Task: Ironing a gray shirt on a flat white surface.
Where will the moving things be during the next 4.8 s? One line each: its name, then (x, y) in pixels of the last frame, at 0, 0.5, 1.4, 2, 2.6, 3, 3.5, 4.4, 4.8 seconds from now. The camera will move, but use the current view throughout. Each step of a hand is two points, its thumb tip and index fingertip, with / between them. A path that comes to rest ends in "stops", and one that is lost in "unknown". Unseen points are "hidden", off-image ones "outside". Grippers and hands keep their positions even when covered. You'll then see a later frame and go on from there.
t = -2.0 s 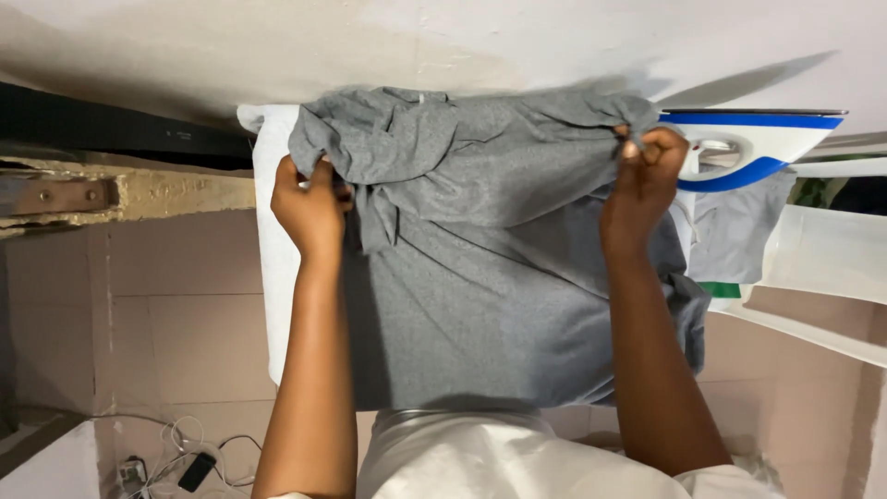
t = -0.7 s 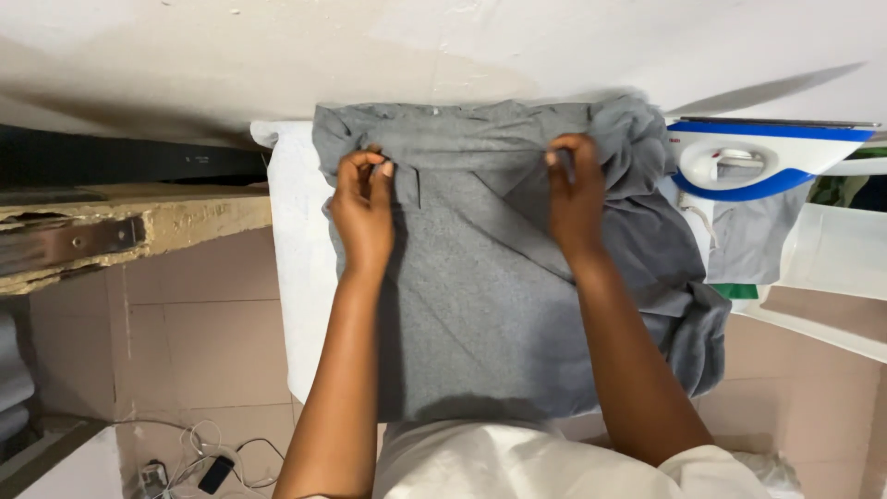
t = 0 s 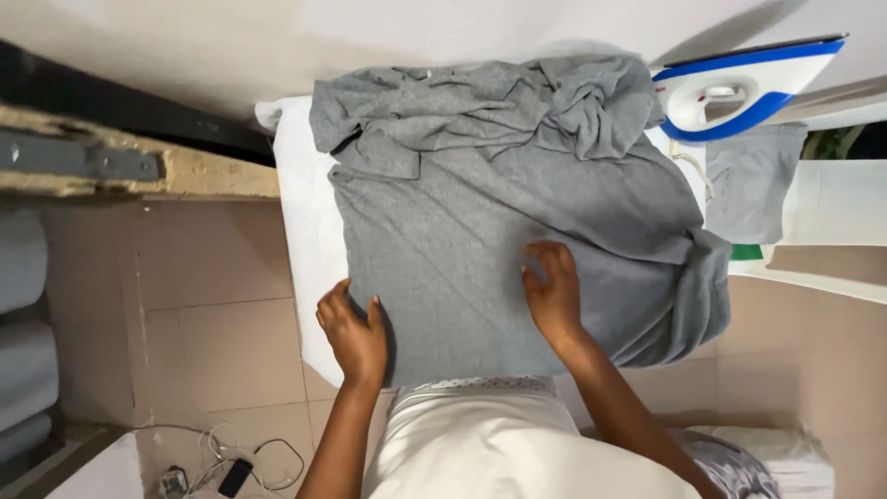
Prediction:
gray shirt: (510, 225) (509, 224) (491, 247) (497, 255) (497, 232) (506, 217) (514, 213) (498, 200) (500, 197)
left hand: (373, 300)/(349, 281) (369, 361)/(362, 368) (328, 397)/(326, 399) (346, 344)/(336, 334) (574, 213)/(563, 199) (584, 188)/(563, 169) (514, 207)/(513, 192) (347, 153)/(348, 181) (325, 135)/(322, 139)
right hand: (526, 270)/(526, 251) (519, 350)/(524, 340) (524, 398)/(519, 403) (540, 353)/(542, 342) (674, 210)/(696, 195) (713, 181)/(711, 182) (647, 183)/(671, 149) (417, 193)/(417, 162) (391, 197)/(388, 153)

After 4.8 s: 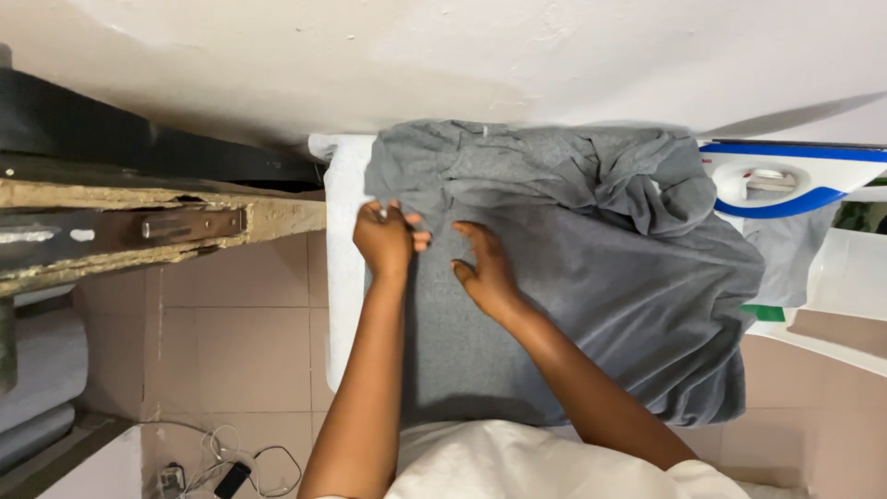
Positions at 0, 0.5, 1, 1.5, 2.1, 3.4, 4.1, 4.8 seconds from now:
gray shirt: (557, 274) (552, 272) (554, 280) (550, 284) (561, 286) (553, 314) (574, 315) (544, 302)
left hand: (399, 201)/(394, 203) (389, 197)/(361, 189) (394, 214)/(388, 211) (465, 240)/(439, 221) (562, 236)/(544, 191) (666, 396)/(682, 361) (658, 404)/(672, 370) (538, 326)/(519, 293)
right hand: (455, 266)/(458, 226) (521, 235)/(524, 191) (523, 254)/(524, 225) (594, 211)/(627, 185) (628, 199)/(647, 179) (717, 373)/(734, 370) (716, 387)/(732, 359) (586, 356)/(596, 320)

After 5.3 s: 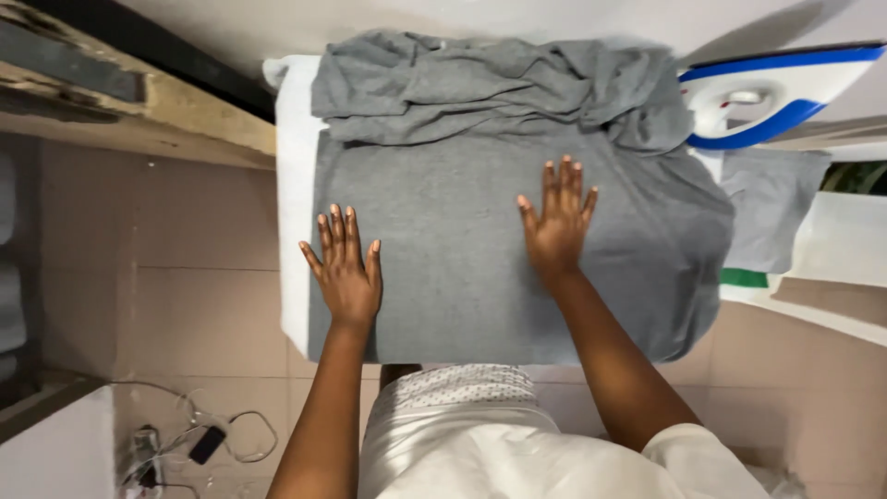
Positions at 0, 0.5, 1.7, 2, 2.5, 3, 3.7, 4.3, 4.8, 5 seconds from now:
blue and white iron: (765, 94) (765, 94) (765, 94) (753, 125) (693, 189) (533, 223) (453, 270) (433, 266) (399, 201) (397, 210)
left hand: (375, 241)/(347, 209) (347, 274)/(333, 237) (774, 158)/(754, 121) (790, 161)/(770, 127) (699, 209)/(699, 184) (411, 233)/(393, 199) (379, 238)/(367, 200) (371, 231)/(368, 195) (366, 235)/(360, 199) (355, 242)/(349, 208)
right hand: (518, 197)/(550, 163) (373, 312)/(382, 267) (742, 153)/(792, 127) (743, 153)/(759, 141) (701, 209)/(701, 190) (536, 211)/(554, 178) (446, 271)/(464, 232) (423, 282)/(435, 239) (390, 189)/(407, 148) (383, 195)/(402, 159)

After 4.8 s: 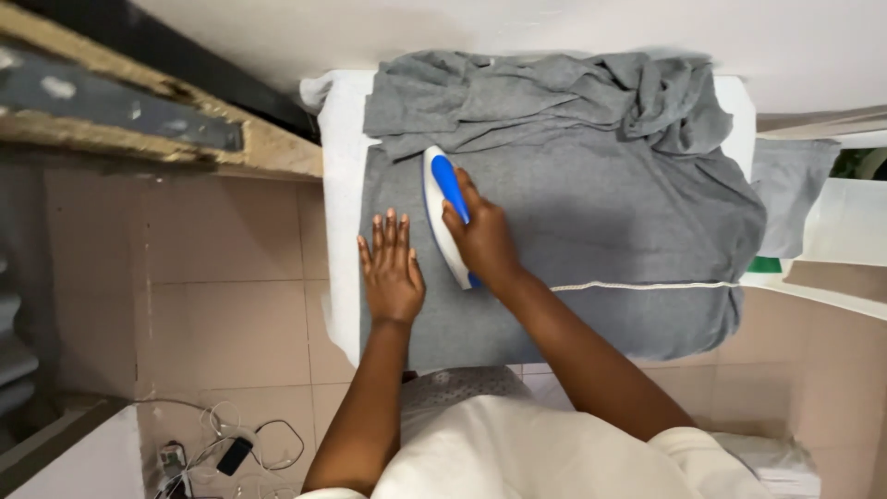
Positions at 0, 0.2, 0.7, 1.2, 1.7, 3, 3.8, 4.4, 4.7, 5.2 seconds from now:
blue and white iron: (450, 216) (446, 226) (408, 295) (376, 259) (390, 342) (384, 359) (552, 356) (668, 308) (694, 248) (616, 247)
left hand: (411, 251)/(404, 216) (400, 259)/(393, 225) (365, 303)/(364, 265) (346, 333)/(350, 296) (366, 369)/(352, 359) (356, 364)/(361, 356) (455, 331)/(450, 297) (536, 259)/(528, 220) stops
right hand: (444, 206)/(459, 164) (438, 212)/(452, 174) (403, 294)/(414, 256) (364, 251)/(379, 209) (383, 345)/(399, 303) (380, 359)/(398, 318) (550, 347)/(577, 317) (671, 310)/(696, 282) (697, 250)/(719, 220) (616, 259)/(634, 222)

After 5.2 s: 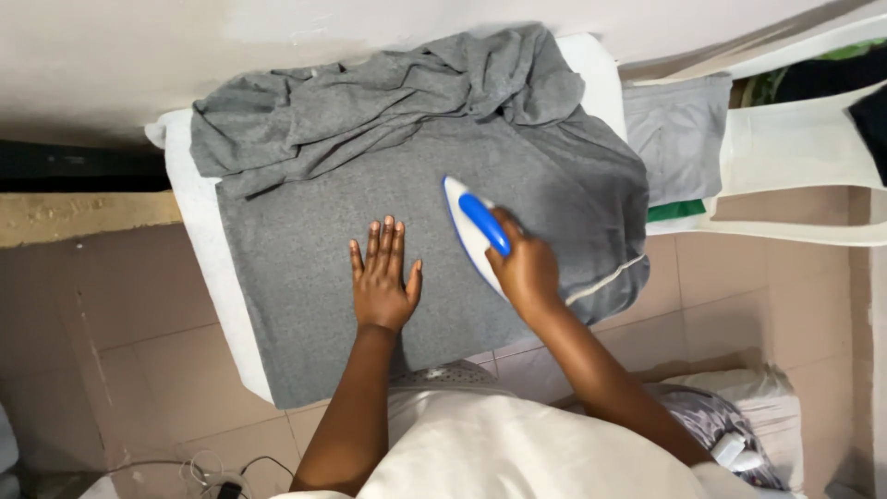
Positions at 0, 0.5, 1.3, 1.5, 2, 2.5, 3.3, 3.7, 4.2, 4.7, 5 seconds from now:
blue and white iron: (481, 237) (463, 243) (311, 334) (242, 301) (234, 330) (223, 286) (325, 328) (368, 354) (456, 274) (555, 250) (544, 237)
left hand: (416, 261)/(397, 224) (414, 265)/(394, 227) (241, 301)/(219, 266) (224, 318)/(213, 278) (192, 330)/(187, 296) (187, 345)/(181, 309) (268, 342)/(260, 306) (285, 336)/(264, 300) (386, 312)/(371, 277) (405, 249)/(376, 216) (407, 246)/(380, 214)
right hand: (488, 248)/(496, 207) (471, 253)/(479, 212) (304, 348)/(315, 292) (229, 314)/(239, 259) (221, 343)/(236, 286) (202, 285)/(225, 235) (324, 340)/(341, 300) (381, 370)/(381, 332) (472, 282)/(478, 249) (571, 254)/(578, 229) (552, 244)/(563, 217)

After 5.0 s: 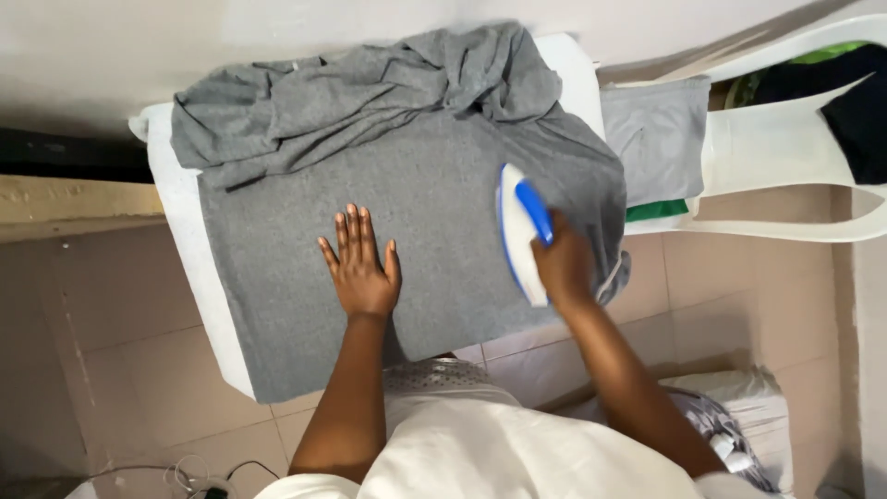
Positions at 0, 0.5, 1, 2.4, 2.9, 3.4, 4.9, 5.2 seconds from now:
blue and white iron: (527, 233) (462, 173) (476, 266) (262, 276) (251, 339) (207, 369) (289, 350) (353, 360)
left hand: (390, 243)/(362, 210) (393, 242)/(365, 210) (391, 242)/(367, 211) (240, 363)/(224, 331) (226, 383)/(213, 368) (152, 374)/(155, 353) (260, 352)/(248, 317) (268, 353)/(253, 317)
right hand: (535, 239)/(545, 212) (473, 174)/(477, 151) (489, 278)/(491, 262) (273, 280)/(265, 257) (246, 344)/(265, 301) (199, 384)/(216, 331) (287, 356)/(305, 307) (359, 372)/(369, 322)

